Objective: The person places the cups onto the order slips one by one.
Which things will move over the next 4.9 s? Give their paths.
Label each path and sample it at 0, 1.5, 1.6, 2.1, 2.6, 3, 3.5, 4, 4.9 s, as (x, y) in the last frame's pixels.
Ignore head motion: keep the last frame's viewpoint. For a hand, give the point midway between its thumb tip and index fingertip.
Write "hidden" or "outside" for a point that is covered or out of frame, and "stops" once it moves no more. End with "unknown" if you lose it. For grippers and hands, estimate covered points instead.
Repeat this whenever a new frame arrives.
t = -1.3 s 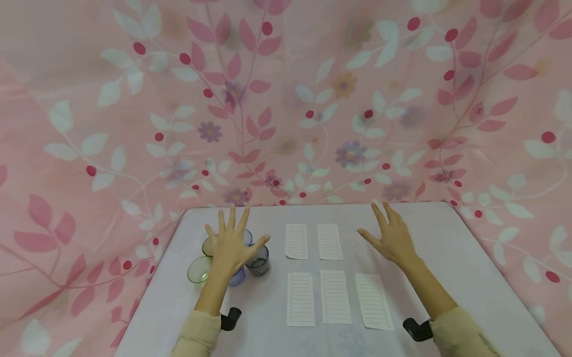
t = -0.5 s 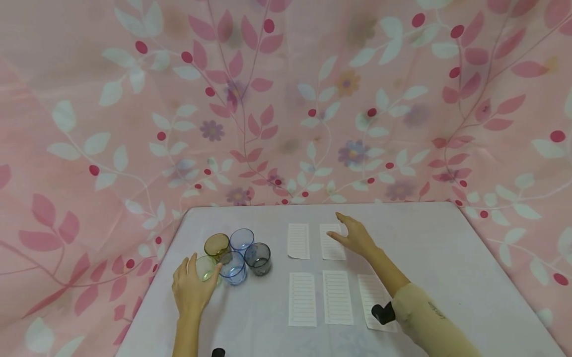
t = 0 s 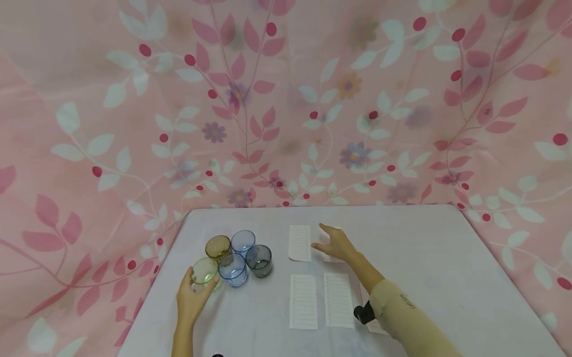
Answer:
green glass cup: (206, 274) (207, 273) (207, 273) (199, 266) (196, 251) (206, 240) (220, 231) (233, 225) (257, 221)
left hand: (199, 275) (198, 278) (197, 278) (191, 270) (188, 254) (197, 242) (212, 233) (224, 227) (249, 222)
right hand: (314, 236) (302, 255) stops

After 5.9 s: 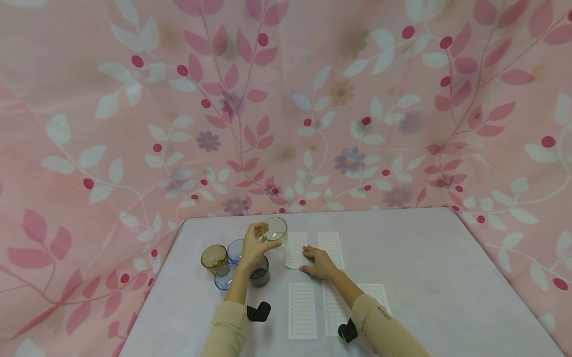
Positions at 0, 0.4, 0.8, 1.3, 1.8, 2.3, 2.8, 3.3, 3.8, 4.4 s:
green glass cup: (275, 232) (282, 235) (285, 237) (288, 240) (292, 243) (293, 244) (295, 243) (294, 243) (294, 242) (293, 239)
left hand: (270, 232) (278, 233) (281, 236) (283, 240) (287, 244) (289, 245) (290, 243) (290, 243) (290, 241) (290, 237)

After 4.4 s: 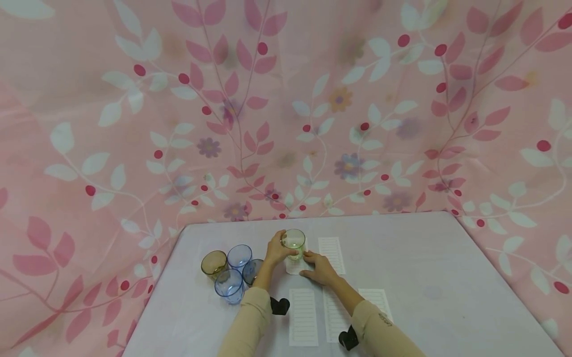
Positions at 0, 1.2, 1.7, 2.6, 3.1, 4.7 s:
left hand: (291, 242) (265, 239) (217, 257) (207, 278) (222, 284) (220, 277)
right hand: (300, 265) (333, 259) (339, 266) stops

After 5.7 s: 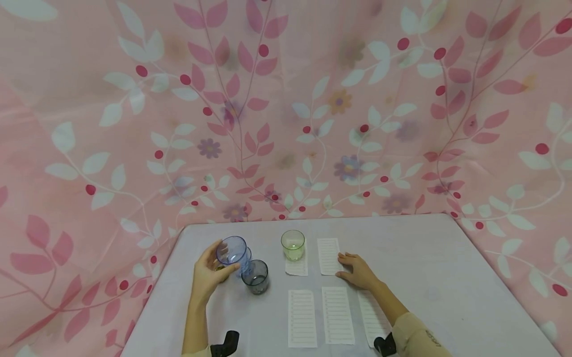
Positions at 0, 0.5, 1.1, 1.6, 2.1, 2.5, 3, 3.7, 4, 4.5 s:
blue glass cup: (233, 254) (243, 246) (254, 239) (266, 235) (281, 227) (291, 223) (302, 219) (314, 220) (317, 223) (324, 227)
left hand: (227, 254) (236, 246) (248, 238) (261, 233) (275, 225) (286, 220) (298, 217) (311, 219) (313, 222) (321, 225)

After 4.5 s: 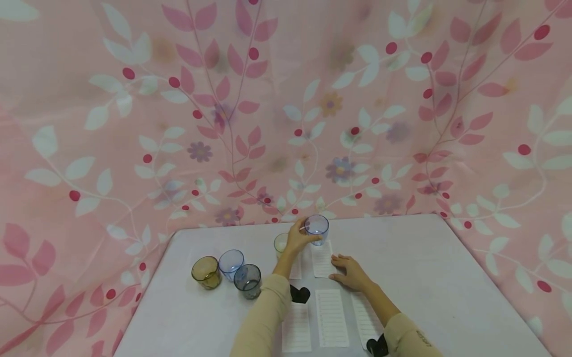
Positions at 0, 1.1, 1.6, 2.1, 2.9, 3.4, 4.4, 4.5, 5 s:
blue glass cup: (316, 229) (322, 241) stops
left hand: (314, 228) (318, 239) (320, 241) (318, 238) (294, 241) (256, 257) (194, 288) stops
right hand: (329, 270) (329, 270) (329, 271) (329, 270) (329, 271) (329, 271) (299, 303) (296, 307) (287, 326)

